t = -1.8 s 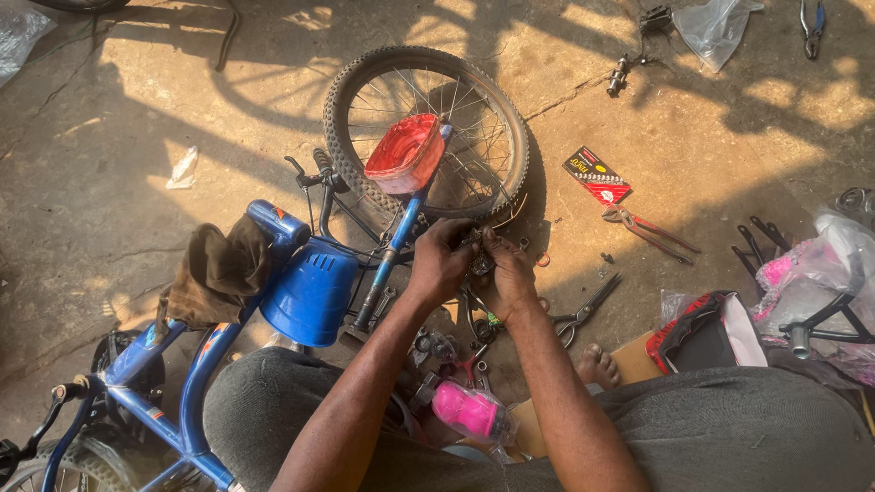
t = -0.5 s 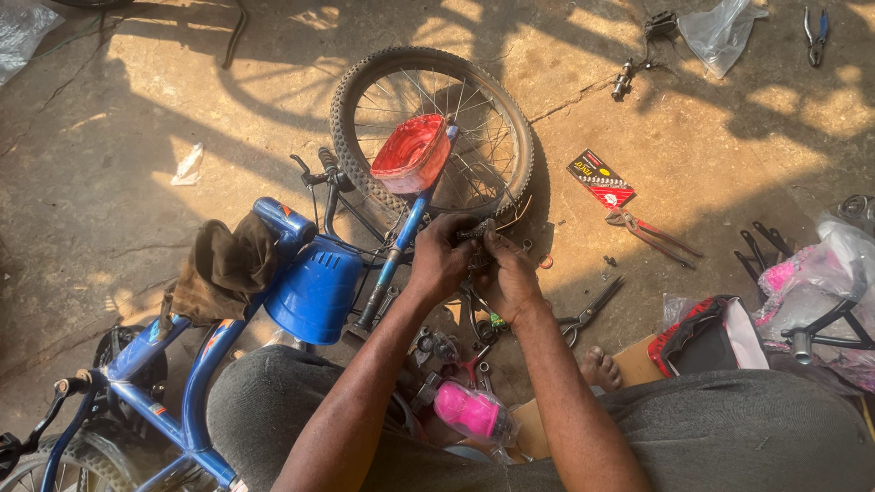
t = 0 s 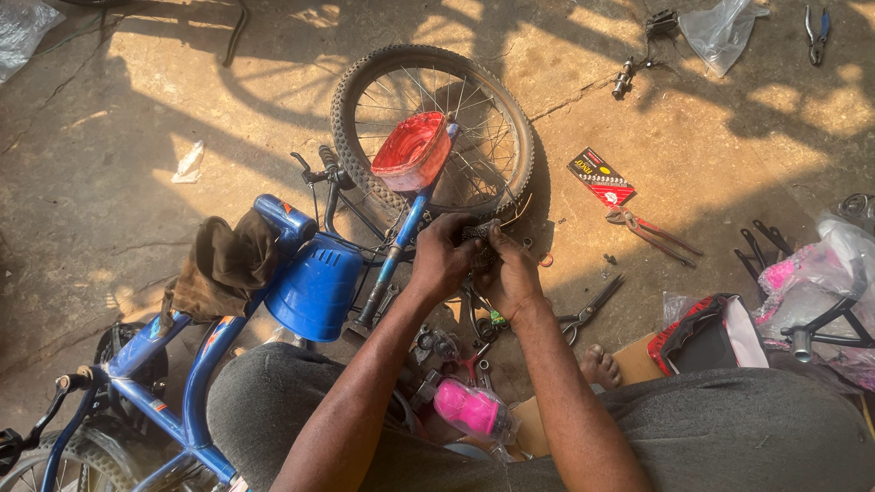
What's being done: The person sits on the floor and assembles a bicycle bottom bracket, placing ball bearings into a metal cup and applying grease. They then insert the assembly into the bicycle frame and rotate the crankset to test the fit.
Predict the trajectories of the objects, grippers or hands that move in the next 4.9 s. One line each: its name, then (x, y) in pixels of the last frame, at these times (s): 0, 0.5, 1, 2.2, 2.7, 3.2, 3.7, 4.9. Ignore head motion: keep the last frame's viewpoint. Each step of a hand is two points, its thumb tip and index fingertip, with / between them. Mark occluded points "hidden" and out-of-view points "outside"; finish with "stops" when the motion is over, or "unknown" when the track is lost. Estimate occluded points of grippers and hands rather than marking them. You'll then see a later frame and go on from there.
small clear plastic packet: (480, 230) (485, 229) (487, 227) (493, 233) (495, 229) (501, 238) (540, 239) (600, 260)
left hand: (477, 242)/(472, 220) (476, 240)/(476, 217) (478, 239)/(479, 216) (483, 240)/(483, 219) (484, 238)/(486, 214) (489, 242)/(488, 222) (521, 240)/(515, 227) (534, 277)/(531, 259)
right hand: (497, 230)/(481, 230) (492, 239)/(485, 228) (499, 231)/(484, 231) (500, 242)/(492, 233) (503, 238)/(490, 235) (503, 246)/(494, 237) (544, 239)/(533, 237) (593, 274)/(592, 268)

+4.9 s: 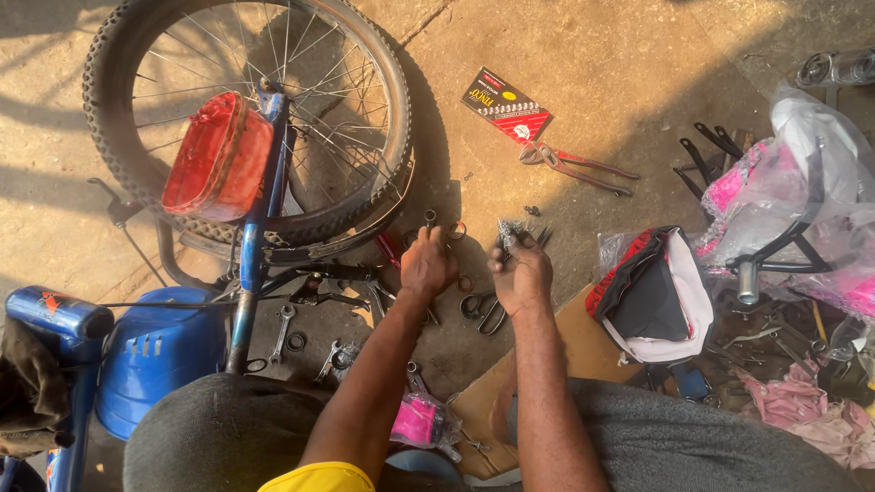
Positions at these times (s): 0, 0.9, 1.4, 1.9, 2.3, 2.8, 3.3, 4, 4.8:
small clear plastic packet: (510, 232) (492, 235) (451, 240) (420, 266) (427, 273) (389, 323) stops
metal bearing cup ring: (457, 231) (451, 226) hidden hidden hidden (374, 329) (373, 299) (383, 301) (390, 291)
bunch of steel ball bearings: hidden hidden hidden hidden hidden (425, 322) (390, 305) (416, 283) (402, 296)
left hand: (448, 254)/(441, 233) (450, 208)/(452, 205) (384, 265)/(387, 278) (354, 276)/(374, 294) (347, 294)/(358, 302) (351, 301)/(365, 303) (357, 296)/(374, 304) (364, 297)/(384, 295) (375, 282)/(388, 291)
right hand: (512, 239)/(510, 232) (494, 240)/(490, 232) (459, 238)/(452, 238) (420, 264)/(418, 260) (442, 259)/(435, 262) (433, 284)/(421, 279) (425, 282)/(380, 270) (435, 257)/(411, 242) (437, 276)/(393, 256)

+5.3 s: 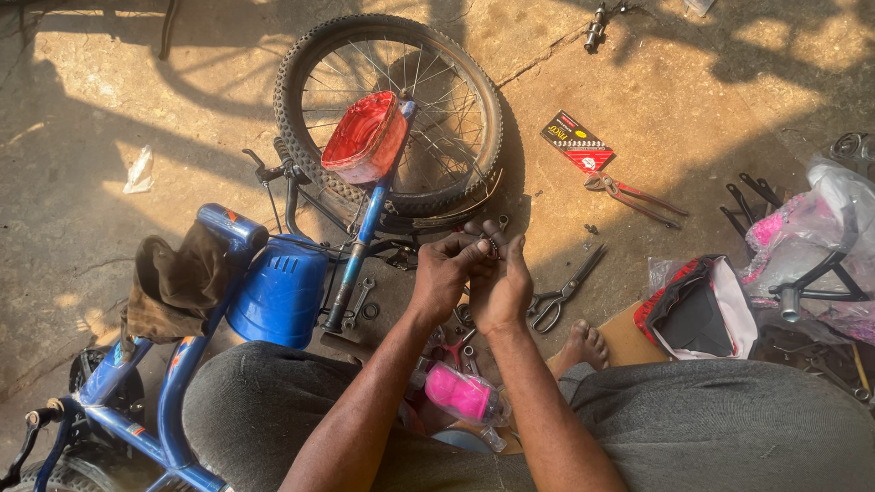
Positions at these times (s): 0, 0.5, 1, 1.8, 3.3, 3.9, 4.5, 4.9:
metal bearing cup ring: (489, 247) (491, 243) (489, 246) (485, 243) (485, 244) (473, 241) (476, 241) (480, 246)
left hand: (486, 242)/(488, 250) (477, 239)/(486, 241) (479, 237)/(482, 247) (481, 243)/(483, 246) (476, 238)/(481, 246) (457, 230)/(468, 241) (462, 228)/(471, 243) (469, 229)/(476, 247)
right hand: (525, 237)/(488, 222) (517, 239)/(509, 229) (525, 238)/(490, 227) (511, 235)/(486, 225) (522, 234)/(485, 226) (503, 242)/(499, 229) (524, 237)/(486, 223) (514, 241)/(481, 226)

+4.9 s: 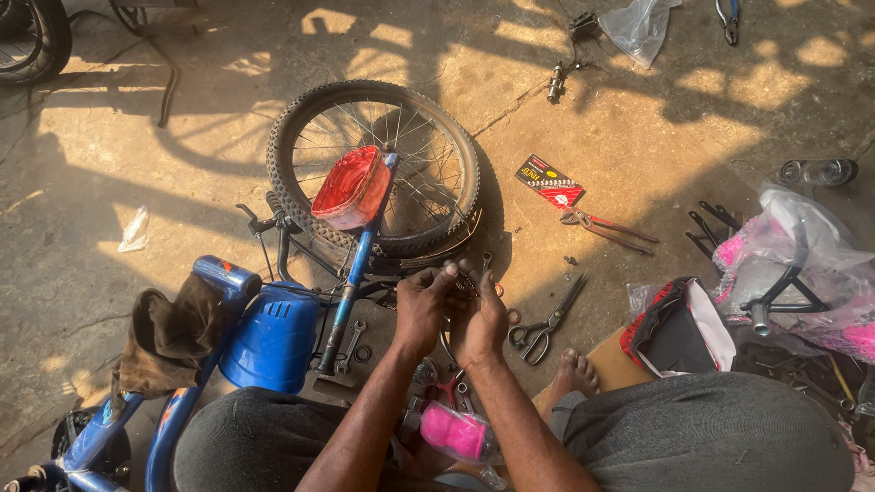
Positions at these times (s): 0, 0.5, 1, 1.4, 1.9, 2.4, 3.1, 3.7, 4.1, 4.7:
metal bearing cup ring: (463, 280) (466, 283) (466, 281) (464, 279) (466, 281) (467, 279) (465, 279) (467, 286) (509, 285) (523, 271)
bunch of steel ball bearings: (472, 291) (471, 292) (476, 292) (470, 288) (473, 292) (481, 289) (478, 293) (515, 290) (553, 314) (557, 315)
left hand: (452, 265)/(460, 282) (458, 272)/(463, 288) (455, 268)/(463, 278) (454, 267)/(458, 279) (461, 274)/(464, 286) (454, 268)/(462, 280) (456, 272)/(461, 286) (453, 271)/(464, 284) (512, 268)/(511, 285) (533, 265)/(523, 272)
right hand: (495, 273)/(463, 262) (485, 268)/(465, 264) (494, 271)/(479, 263) (492, 272)/(462, 263) (488, 267)/(467, 264) (499, 268)/(484, 260) (500, 274)/(473, 266) (545, 265)/(521, 267) (578, 295)/(559, 296) (577, 297)/(561, 299)

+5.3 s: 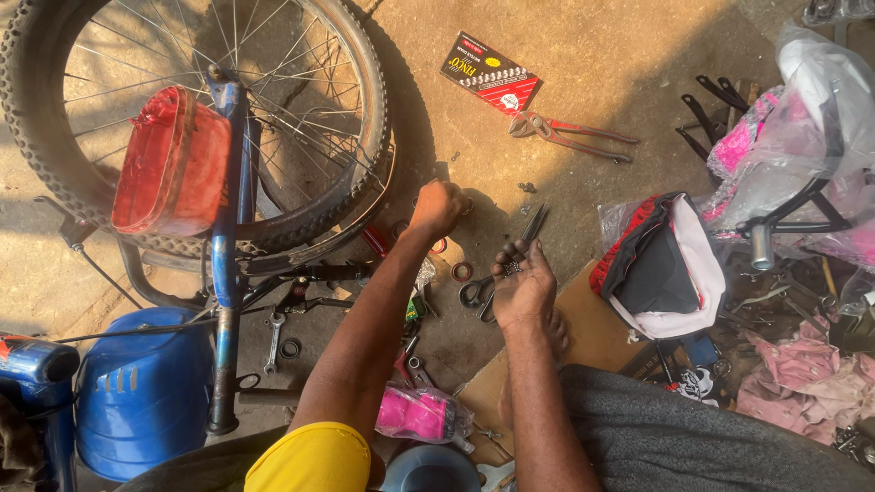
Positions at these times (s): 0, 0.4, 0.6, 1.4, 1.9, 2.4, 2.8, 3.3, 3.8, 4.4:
metal bearing cup ring: (462, 205) (463, 205) (463, 206) (448, 228) (370, 316) (379, 308) (386, 299) stops
bunch of steel ball bearings: (514, 267) (522, 278) (529, 278) (490, 248) (397, 315) (399, 313) (398, 310) (401, 308) (400, 305) (399, 298)
left hand: (470, 196)/(462, 203) (458, 219)/(465, 194) (455, 216)/(463, 188) (447, 252)/(446, 210) (391, 343)/(362, 299) (392, 332)/(369, 293) (397, 325)/(374, 286) (405, 328)/(380, 289) (405, 325)/(381, 281) (402, 325)/(382, 282)
right hand: (540, 243)/(522, 245) (541, 256)/(530, 253) (544, 252)/(534, 250) (509, 228)/(497, 219) (435, 283)/(385, 276) (427, 282)/(384, 273) (429, 283)/(385, 269) (441, 273)/(388, 263) (434, 275)/(386, 269) (414, 273)/(394, 260)

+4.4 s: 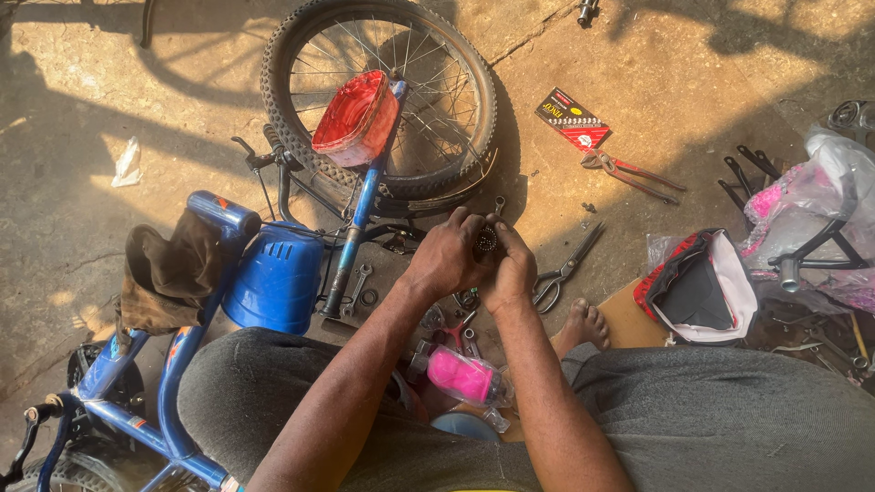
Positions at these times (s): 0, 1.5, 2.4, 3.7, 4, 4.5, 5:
metal bearing cup ring: (485, 242) (545, 216) (534, 218) stops
left hand: (490, 260)/(483, 224) (551, 227)/(547, 202) (528, 238)/(532, 208) (506, 243)/(508, 231) (513, 242)/(511, 229) (519, 229)/(524, 223) (512, 229)/(507, 219)
right hand: (505, 226)/(490, 216) (540, 248)/(546, 241) (540, 262)/(544, 255) (542, 266)/(545, 256) (539, 266)/(545, 258) (552, 243)/(556, 251) (566, 227)/(569, 222)

